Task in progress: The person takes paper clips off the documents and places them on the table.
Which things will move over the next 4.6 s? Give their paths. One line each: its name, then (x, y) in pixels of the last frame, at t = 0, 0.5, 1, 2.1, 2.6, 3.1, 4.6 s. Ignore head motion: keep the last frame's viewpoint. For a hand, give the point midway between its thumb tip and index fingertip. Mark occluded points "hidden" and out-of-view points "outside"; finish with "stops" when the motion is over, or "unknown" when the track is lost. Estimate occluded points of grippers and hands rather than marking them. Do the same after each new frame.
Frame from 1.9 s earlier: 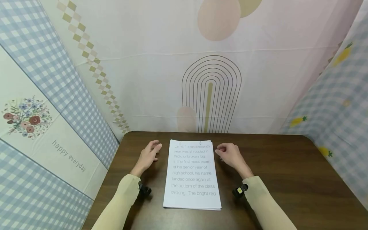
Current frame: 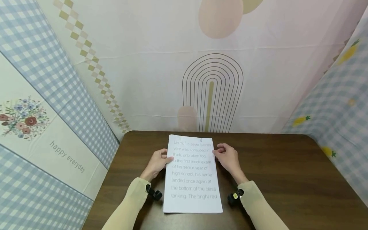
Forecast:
large-print paper document: (192, 172) (192, 180) (194, 185) (197, 192) (197, 192) (197, 193) (193, 195)
blue paper clip: (201, 140) (205, 143) (209, 146) (209, 151) (209, 152) (211, 152) (224, 159)
left hand: (175, 155) (175, 160) (177, 167) (178, 172) (178, 172) (178, 174) (176, 176)
right hand: (217, 148) (217, 143) (211, 147) (209, 153) (210, 153) (212, 153) (225, 157)

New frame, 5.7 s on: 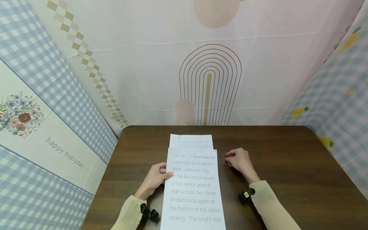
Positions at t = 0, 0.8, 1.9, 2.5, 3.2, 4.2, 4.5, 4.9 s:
large-print paper document: (193, 188) (193, 188) (193, 188) (194, 189) (197, 191) (199, 193) stops
left hand: (174, 170) (175, 170) (175, 171) (175, 171) (179, 173) (181, 175) stops
right hand: (227, 157) (227, 157) (227, 156) (224, 151) (211, 145) (191, 153) stops

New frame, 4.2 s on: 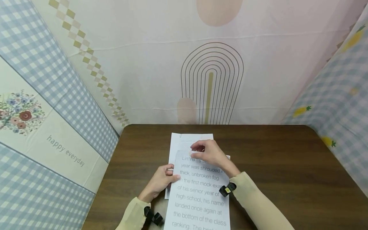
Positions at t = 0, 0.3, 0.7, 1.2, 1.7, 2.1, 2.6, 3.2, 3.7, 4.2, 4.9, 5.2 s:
yellow paper clip: (191, 151) (190, 152) (190, 153) (191, 152) (192, 152) (191, 152) (191, 151) (191, 150) (192, 150) (195, 147) (206, 143) (213, 142)
right hand: (192, 152) (191, 154) (191, 154) (191, 153) (192, 153) (192, 152) (192, 152) (192, 151) (193, 151) (196, 147) (207, 144) (213, 143)

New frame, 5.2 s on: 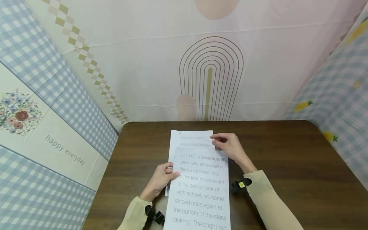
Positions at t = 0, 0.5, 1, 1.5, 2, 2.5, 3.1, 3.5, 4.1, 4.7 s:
large-print paper document: (199, 190) (198, 189) (198, 189) (197, 189) (197, 189) (198, 189) (198, 189) (198, 189) (191, 186) (185, 180)
yellow paper clip: (213, 139) (223, 143) (230, 148) (233, 152) (233, 153) (233, 152) (234, 153) (234, 154) hidden hidden
left hand: (181, 171) (180, 172) (179, 170) (179, 170) (179, 171) (179, 171) (179, 171) (179, 171) (172, 167) (164, 164)
right hand: (213, 140) (224, 143) (230, 149) (233, 152) (233, 154) (234, 153) (235, 154) (235, 149) (225, 146) (215, 145)

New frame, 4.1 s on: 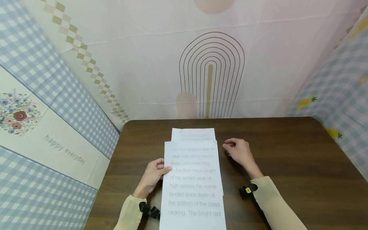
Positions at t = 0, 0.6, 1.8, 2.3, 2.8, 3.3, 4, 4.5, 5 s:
large-print paper document: (191, 184) (185, 179) (183, 179) (184, 179) (184, 178) (182, 175) (177, 167) (176, 163) (184, 160)
small-print paper document: (194, 135) (194, 135) (213, 161) (213, 161) (213, 159) (213, 159) (233, 164) (253, 174) (251, 178)
left hand: (172, 165) (164, 162) (162, 163) (163, 163) (163, 162) (162, 160) (157, 153) (158, 149) (166, 145)
right hand: (225, 144) (216, 143) (211, 132) (210, 136) (211, 135) (218, 132) (252, 135) (270, 145) (269, 149)

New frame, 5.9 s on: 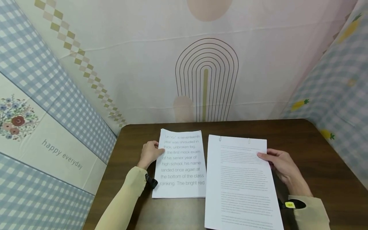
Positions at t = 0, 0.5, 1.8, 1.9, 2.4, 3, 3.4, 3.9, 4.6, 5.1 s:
large-print paper document: (180, 163) (180, 163) (165, 151) stops
small-print paper document: (241, 183) (237, 183) (207, 185) (206, 185) (203, 187) (201, 187) (198, 186) stops
left hand: (164, 148) (162, 148) (187, 163) (186, 163) (184, 165) (182, 167) (180, 165) stops
right hand: (257, 152) (254, 151) (224, 150) (224, 151) (222, 153) (218, 146) (210, 142) stops

